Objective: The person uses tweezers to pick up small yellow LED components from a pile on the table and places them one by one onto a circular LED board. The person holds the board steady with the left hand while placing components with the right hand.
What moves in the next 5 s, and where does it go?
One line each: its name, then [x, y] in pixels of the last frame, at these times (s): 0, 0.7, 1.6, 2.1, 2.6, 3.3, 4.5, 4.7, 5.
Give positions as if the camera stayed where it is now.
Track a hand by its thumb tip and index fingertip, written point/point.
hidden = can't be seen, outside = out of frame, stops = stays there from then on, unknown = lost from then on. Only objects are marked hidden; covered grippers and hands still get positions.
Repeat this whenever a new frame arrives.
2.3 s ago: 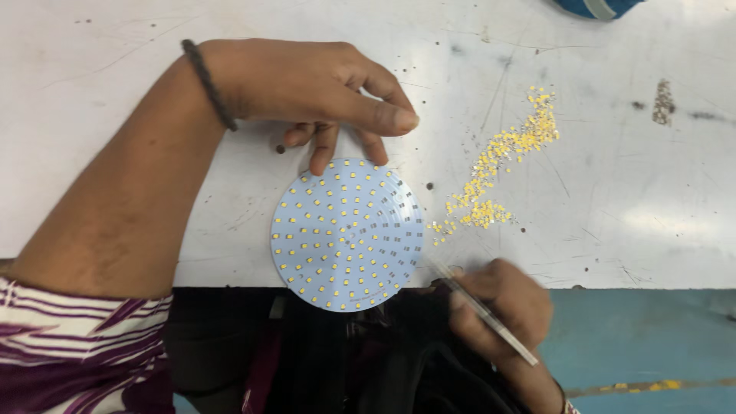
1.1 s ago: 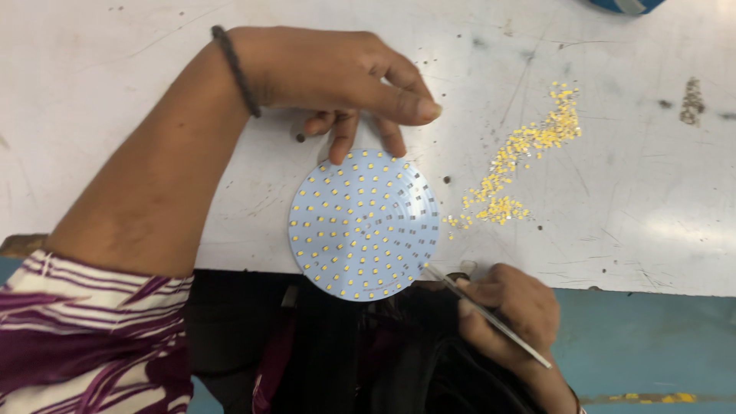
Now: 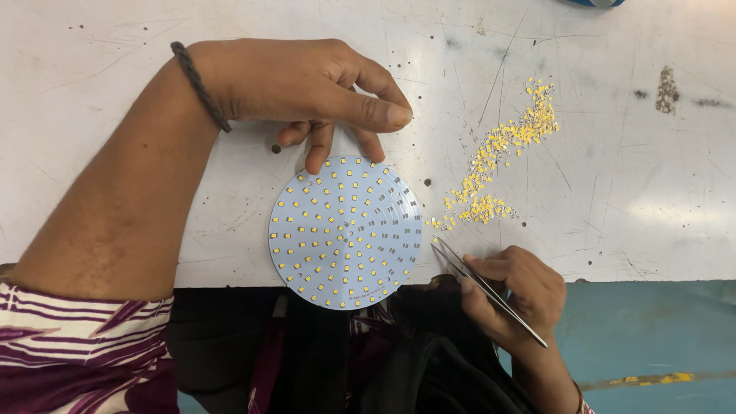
metal tweezers: [491, 293] [490, 294] [449, 326] [491, 311] [487, 286] [491, 288] [498, 269] stops
right hand: [462, 274]/[478, 267] [462, 277]/[474, 267] [420, 305]/[437, 302] [460, 280]/[472, 273] [460, 265]/[472, 258] [459, 271]/[469, 262] [466, 265]/[477, 248] [471, 257]/[478, 240] [468, 257]/[478, 241]

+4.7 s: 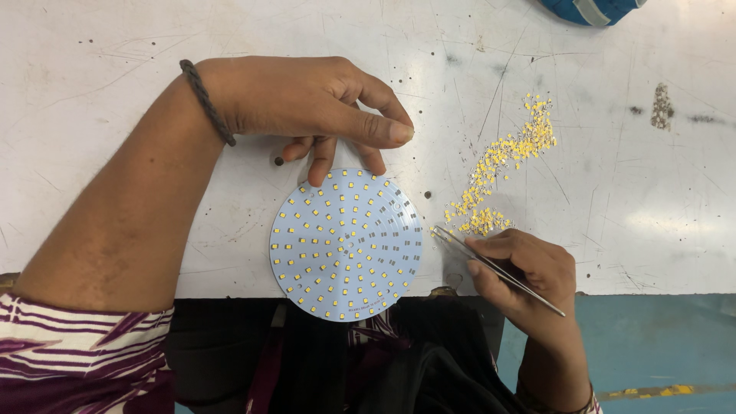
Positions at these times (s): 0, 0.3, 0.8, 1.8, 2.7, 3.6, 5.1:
metal tweezers: [499, 271] [495, 270] [499, 270] [486, 299] [498, 280] [502, 292] [510, 276]
right hand: [468, 262]/[475, 246] [465, 262]/[475, 247] [469, 255]/[478, 244] [453, 296]/[461, 282] [465, 268]/[476, 259] [462, 279]/[471, 268] [475, 261]/[484, 252]

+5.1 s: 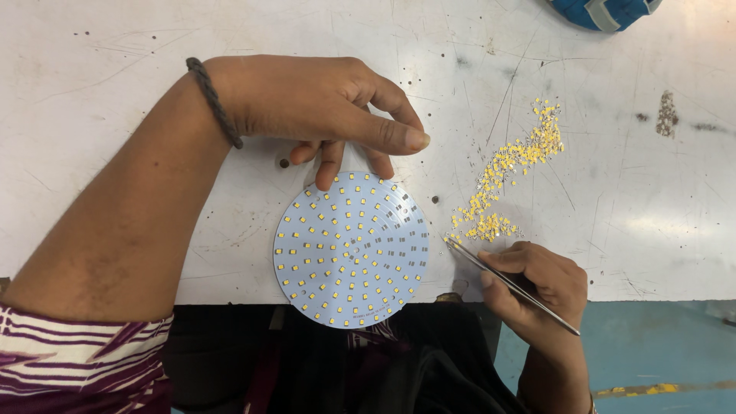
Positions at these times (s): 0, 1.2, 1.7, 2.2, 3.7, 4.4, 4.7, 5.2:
metal tweezers: [514, 286] [479, 298] [509, 281] [536, 306] [580, 281] [525, 305] [518, 307] [520, 303]
round pale blue LED board: [351, 250] [357, 247] [381, 239] [365, 253] [347, 201] [348, 209] [353, 208] [356, 205]
right hand: [479, 270]/[488, 261] [444, 286]/[446, 272] [479, 273]/[475, 265] [508, 302]/[501, 289] [577, 278]/[564, 266] [502, 276]/[515, 276] [494, 279]/[510, 277] [496, 277]/[510, 274]

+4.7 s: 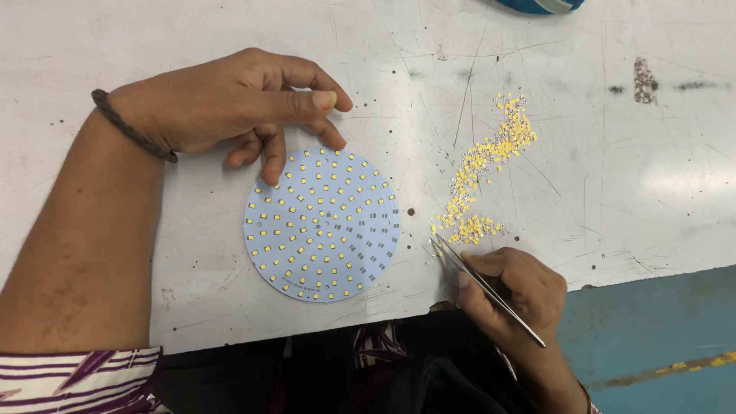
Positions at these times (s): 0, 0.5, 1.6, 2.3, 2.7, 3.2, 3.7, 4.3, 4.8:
metal tweezers: [489, 291] [490, 287] [363, 334] [389, 327] [397, 301] [392, 300] [492, 284] [492, 273] [433, 320]
round pale blue LED board: [322, 225] [325, 222] [300, 269] [296, 271] [300, 270] [303, 269] [294, 266] [300, 265] [309, 262]
left hand: [328, 99]/[339, 108] [331, 110]/[340, 113] [332, 201]/[343, 181] [331, 200]/[343, 184] [332, 200]/[342, 179] [330, 201]/[343, 180] [322, 173]/[338, 162] [306, 154]/[327, 146] [303, 163]/[315, 150]
right hand: [463, 268]/[477, 264] [464, 266]/[476, 261] [338, 314]/[347, 303] [356, 311]/[369, 298] [370, 301]/[370, 286] [364, 300]/[362, 283] [457, 263]/[464, 250] [464, 254]/[473, 241] [406, 301]/[412, 289]

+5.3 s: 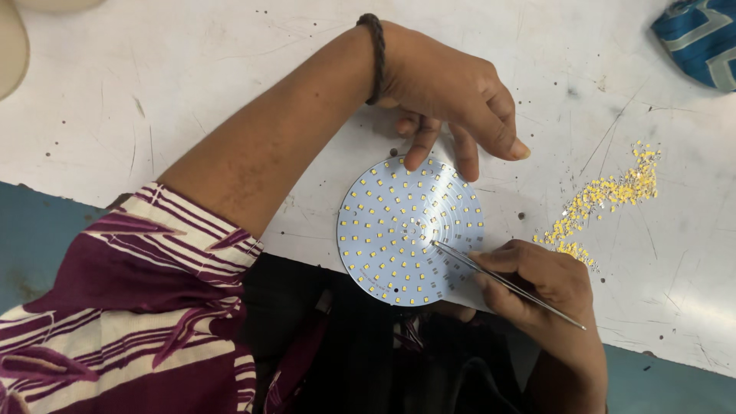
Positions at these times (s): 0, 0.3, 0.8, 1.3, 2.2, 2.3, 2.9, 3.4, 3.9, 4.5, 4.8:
metal tweezers: [508, 285] [506, 285] [607, 317] [588, 313] [590, 306] [588, 306] [505, 322] [509, 310] [611, 318] [593, 307] [601, 308]
left hand: [514, 162]/[486, 147] [518, 162]/[485, 149] [501, 146]/[478, 143] [501, 146]/[477, 139] [498, 149]/[473, 143] [500, 148]/[474, 144] [493, 151]/[461, 140] [498, 151]/[464, 134] [494, 138]/[468, 138] [502, 145]/[474, 143] [499, 144]/[469, 140]
right hand: [477, 278]/[481, 262] [474, 278]/[477, 260] [582, 289]/[588, 278] [566, 286]/[577, 278] [569, 280]/[579, 271] [567, 281]/[577, 273] [471, 300]/[487, 294] [474, 296]/[483, 284] [582, 290]/[586, 279] [570, 285]/[580, 275] [574, 283]/[582, 274]

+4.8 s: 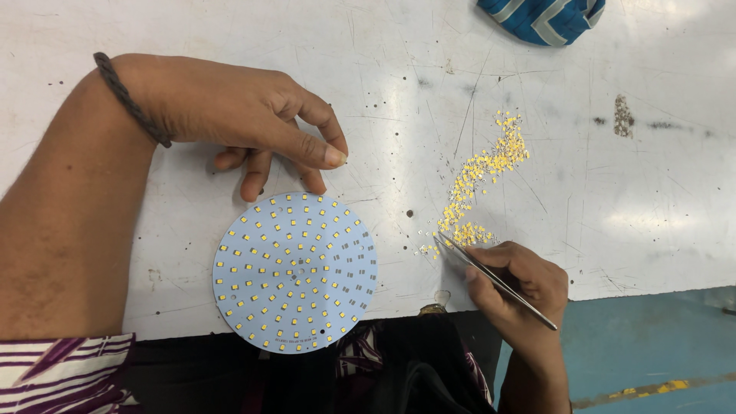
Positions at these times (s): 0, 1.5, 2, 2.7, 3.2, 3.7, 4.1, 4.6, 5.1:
metal tweezers: [498, 281] [510, 293] [495, 287] [437, 334] [420, 339] [495, 299] [491, 299] [491, 296] [434, 337]
left hand: [334, 168]/[325, 161] [330, 151]/[330, 150] [337, 156]/[329, 151] [330, 157]/[320, 155] [331, 161]/[321, 156] [331, 154]/[330, 153] [334, 155]/[327, 152] [336, 156]/[327, 147] [326, 160]/[323, 148]
right hand: [470, 264]/[474, 253] [478, 273]/[486, 264] [468, 271]/[480, 265] [410, 317]/[418, 306] [391, 323]/[400, 315] [470, 282]/[479, 274] [464, 285]/[475, 277] [462, 281]/[472, 273] [404, 323]/[415, 316]

